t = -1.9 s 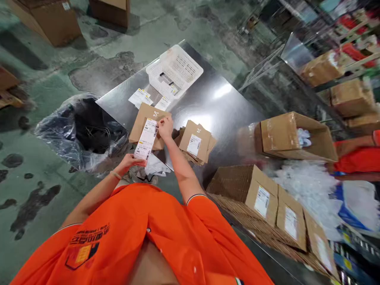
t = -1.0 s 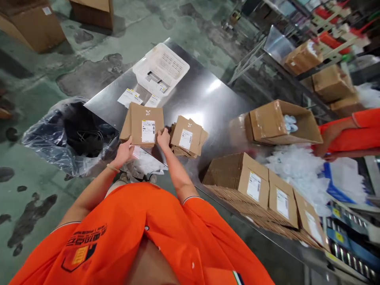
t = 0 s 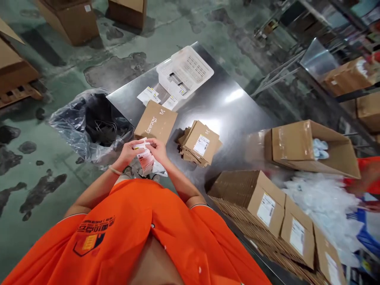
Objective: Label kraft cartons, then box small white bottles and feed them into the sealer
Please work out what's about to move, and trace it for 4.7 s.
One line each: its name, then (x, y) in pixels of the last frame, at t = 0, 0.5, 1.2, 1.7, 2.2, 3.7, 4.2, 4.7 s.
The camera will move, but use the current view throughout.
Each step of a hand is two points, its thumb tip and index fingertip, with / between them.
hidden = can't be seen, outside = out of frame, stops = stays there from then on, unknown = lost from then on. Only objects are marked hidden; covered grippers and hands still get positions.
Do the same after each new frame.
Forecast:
flat kraft carton: (156, 123) (156, 123) (157, 123) (203, 139) (203, 140) (203, 140) hidden hidden
flat kraft carton: hidden hidden hidden (155, 124) (155, 124) (157, 125) (206, 142) (207, 142)
bunch of white shipping labels: (144, 154) (146, 147) (136, 145) (146, 149) (141, 156) (140, 145) (149, 149) (144, 157)
white shipping label: hidden (153, 129) (155, 128) (202, 142) (202, 143) (202, 143) hidden hidden
white shipping label: hidden hidden hidden hidden hidden (157, 129) (205, 144) (206, 146)
left hand: (146, 150)/(144, 142) (150, 155)/(147, 151) (140, 138)/(141, 131) (149, 154)/(149, 144) (140, 148)/(138, 139) (142, 139)/(142, 133) (151, 155)/(151, 142) (142, 142)/(139, 137)
right hand: (142, 144)/(143, 143) (161, 123)/(159, 124) (169, 128)/(173, 127) (188, 142)/(191, 139) (142, 146)/(144, 145) (167, 132)/(170, 130) (188, 142)/(191, 138) (142, 145)/(144, 143)

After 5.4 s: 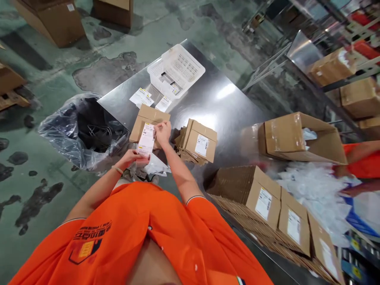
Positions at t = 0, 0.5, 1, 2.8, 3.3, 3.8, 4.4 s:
flat kraft carton: (150, 126) (150, 126) (182, 127) (207, 142) (207, 142) (207, 142) hidden
flat kraft carton: hidden hidden (149, 127) (149, 127) (150, 127) (192, 129) (208, 142)
bunch of white shipping labels: (142, 154) (130, 152) (139, 153) (132, 162) (139, 157) (147, 151) (137, 158)
white shipping label: (148, 135) (150, 132) (180, 134) (205, 145) (205, 145) hidden hidden
white shipping label: hidden hidden hidden (147, 132) (148, 131) (191, 135) (207, 142)
left hand: (148, 158)/(144, 155) (133, 147)/(132, 150) (146, 148)/(145, 146) (133, 159)/(126, 166) unknown
right hand: (155, 127)/(154, 128) (142, 133)/(146, 124) (195, 137)/(195, 136) (147, 127)/(152, 118) (163, 136)/(162, 134) (203, 139)/(199, 139) (139, 154)/(141, 148)

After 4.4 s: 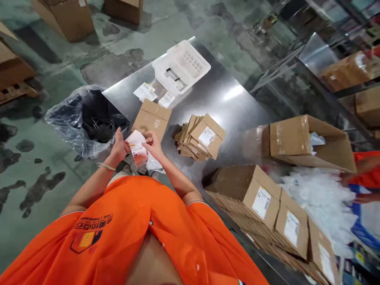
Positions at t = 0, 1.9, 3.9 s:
flat kraft carton: (151, 120) (207, 127) (206, 134)
bunch of white shipping labels: (137, 148) (144, 143) (130, 150)
right hand: (139, 145)/(142, 139) (210, 133)/(214, 133) (144, 125)/(147, 116)

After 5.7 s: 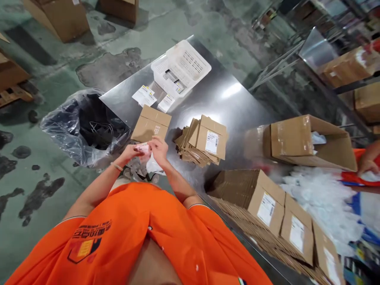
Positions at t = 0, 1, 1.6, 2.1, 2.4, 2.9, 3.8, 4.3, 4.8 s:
flat kraft carton: (151, 125) (153, 128) (211, 138) (211, 138) (211, 138) (211, 138) (211, 138) hidden hidden
flat kraft carton: hidden hidden (151, 128) (151, 128) (151, 128) (151, 128) (158, 126) (211, 136) (211, 136)
bunch of white shipping labels: (143, 150) (136, 147) (145, 154) (136, 159) (139, 153) (142, 152) (139, 151) (143, 152) (137, 157)
white shipping label: hidden (151, 131) (210, 141) (210, 141) (210, 141) (210, 141) (210, 141) hidden hidden
white shipping label: hidden hidden hidden hidden hidden (148, 134) (156, 132) (209, 140) (209, 140)
left hand: (147, 155)/(144, 151) (142, 141)/(139, 138) (146, 156)/(147, 144) (140, 156)/(137, 146) (143, 152)/(141, 144) (147, 158)/(142, 157) (141, 145)/(140, 138) (144, 152)/(142, 140) (141, 154)/(138, 146)
right hand: (150, 140)/(148, 142) (162, 135)/(166, 132) (175, 147)/(178, 143) (135, 146)/(139, 146) (139, 149)/(143, 148) (156, 126)/(155, 126) (170, 134)/(172, 130) (154, 158)/(154, 153) (138, 148)/(138, 146)

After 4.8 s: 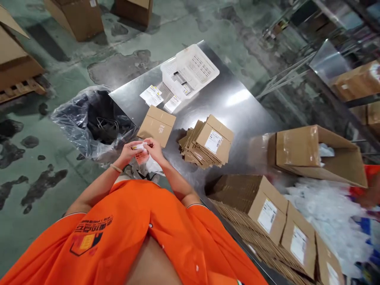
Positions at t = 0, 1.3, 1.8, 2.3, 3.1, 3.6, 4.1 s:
flat kraft carton: (157, 126) (157, 126) (217, 131) (216, 137) stops
flat kraft carton: hidden hidden (156, 125) (156, 125) (156, 125) (156, 125) (165, 123)
bunch of white shipping labels: (141, 153) (139, 145) (149, 144) (141, 154) (146, 149) (133, 153) (142, 146)
white shipping label: hidden (156, 130) (214, 137) (216, 141) stops
white shipping label: hidden hidden hidden hidden (154, 133) (156, 130) (161, 130)
left hand: (145, 150)/(143, 143) (141, 140)/(141, 135) (152, 151)/(151, 141) (132, 132)/(130, 132) (151, 154)/(147, 153) (135, 151)/(134, 152) (148, 142)/(148, 137)
right hand: (142, 145)/(142, 142) (167, 135)/(171, 132) (224, 144)/(237, 142) (141, 146)/(144, 143) (162, 127)/(162, 128) (147, 128)/(151, 120) (176, 131)/(180, 128)

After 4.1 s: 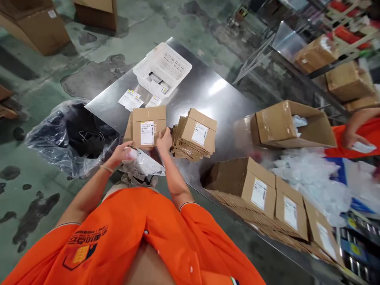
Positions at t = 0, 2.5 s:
flat kraft carton: (149, 127) (200, 129)
flat kraft carton: (128, 130) (144, 129)
white shipping label: (147, 133) (198, 131)
right hand: (161, 132)/(165, 128) (154, 135)/(158, 130)

